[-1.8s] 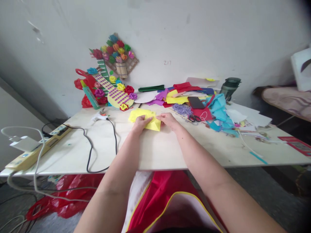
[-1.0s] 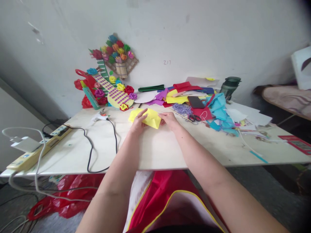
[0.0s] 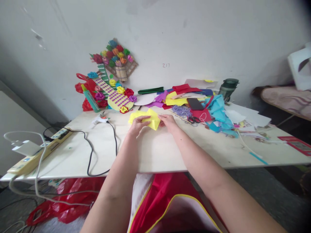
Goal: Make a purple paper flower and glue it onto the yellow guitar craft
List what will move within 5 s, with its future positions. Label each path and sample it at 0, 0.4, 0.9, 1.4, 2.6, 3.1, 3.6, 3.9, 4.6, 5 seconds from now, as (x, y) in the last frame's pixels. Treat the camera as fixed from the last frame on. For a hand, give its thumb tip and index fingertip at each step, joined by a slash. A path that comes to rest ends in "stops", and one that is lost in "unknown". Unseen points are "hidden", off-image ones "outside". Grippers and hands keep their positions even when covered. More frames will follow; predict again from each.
left hand: (151, 122)/(150, 117) (153, 124)/(152, 120) (150, 121)/(149, 116) (149, 121)/(148, 116) (150, 119)/(149, 114) (144, 115)/(141, 110) (150, 118)/(147, 121) (150, 122)/(149, 122) (148, 122)/(149, 120) (147, 121)/(149, 118)
right hand: (158, 116)/(157, 117) (157, 117)/(156, 118) (167, 112)/(162, 111) (169, 109)/(167, 114) (153, 117)/(153, 120) (156, 122)/(160, 123) (156, 122)/(158, 123) (157, 122)/(158, 122) (158, 121)/(158, 121) (158, 120)/(156, 119)

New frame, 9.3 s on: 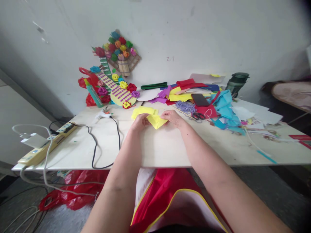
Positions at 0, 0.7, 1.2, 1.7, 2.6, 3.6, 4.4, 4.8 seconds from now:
left hand: (149, 114)/(152, 116) (152, 115)/(150, 118) (154, 117)/(150, 119) (155, 118)/(152, 120) (155, 113)/(152, 117) (154, 112)/(149, 119) (158, 113)/(153, 120) (158, 115)/(156, 119)
right hand: (159, 118)/(162, 118) (159, 119)/(162, 119) (161, 109)/(160, 117) (158, 116)/(161, 120) (154, 119)/(157, 120) (158, 118)/(157, 117) stops

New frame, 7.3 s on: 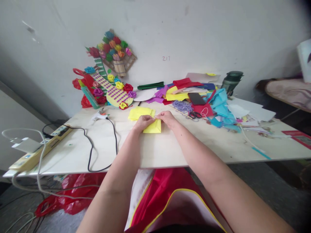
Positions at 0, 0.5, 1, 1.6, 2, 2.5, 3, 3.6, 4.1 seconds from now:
folded yellow paper: (154, 126) (154, 126) (149, 118) (150, 115) (151, 115) stops
left hand: (157, 119)/(153, 122) (155, 119)/(152, 123) (145, 110)/(144, 115) (146, 109)/(144, 113) (146, 110)/(145, 114) (147, 111)/(143, 116) (149, 115)/(147, 114) (151, 119)/(149, 117) (149, 118)/(150, 115)
right hand: (155, 117)/(158, 118) (154, 116)/(158, 118) (155, 109)/(153, 115) (151, 116)/(152, 116) (151, 118)/(151, 116) (152, 114)/(153, 117) (155, 118)/(158, 117) (154, 118)/(156, 117) (155, 116)/(154, 114)

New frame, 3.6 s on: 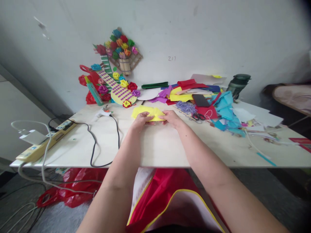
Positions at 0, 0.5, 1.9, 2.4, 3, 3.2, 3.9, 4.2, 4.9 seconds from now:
right hand: (157, 117)/(159, 117) (158, 116)/(157, 114) (158, 114)/(160, 117) (161, 113)/(159, 117) (158, 115)/(159, 117) (157, 117)/(160, 119) (158, 118)/(161, 119) (157, 119)/(160, 119) (162, 108)/(158, 112)

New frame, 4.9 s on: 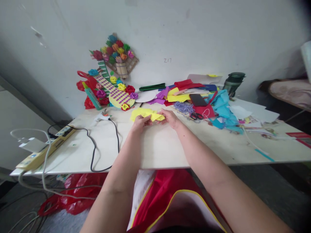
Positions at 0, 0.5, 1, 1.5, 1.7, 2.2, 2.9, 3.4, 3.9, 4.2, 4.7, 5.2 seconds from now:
right hand: (160, 110)/(157, 114) (159, 118)/(155, 114) (158, 118)/(153, 115) (158, 116)/(153, 114) (156, 115)/(154, 116) (156, 118)/(157, 120) (156, 119)/(158, 120) (155, 116)/(157, 119) (155, 119)/(157, 119) (154, 119)/(157, 119) (156, 118)/(157, 116) (155, 119)/(157, 119)

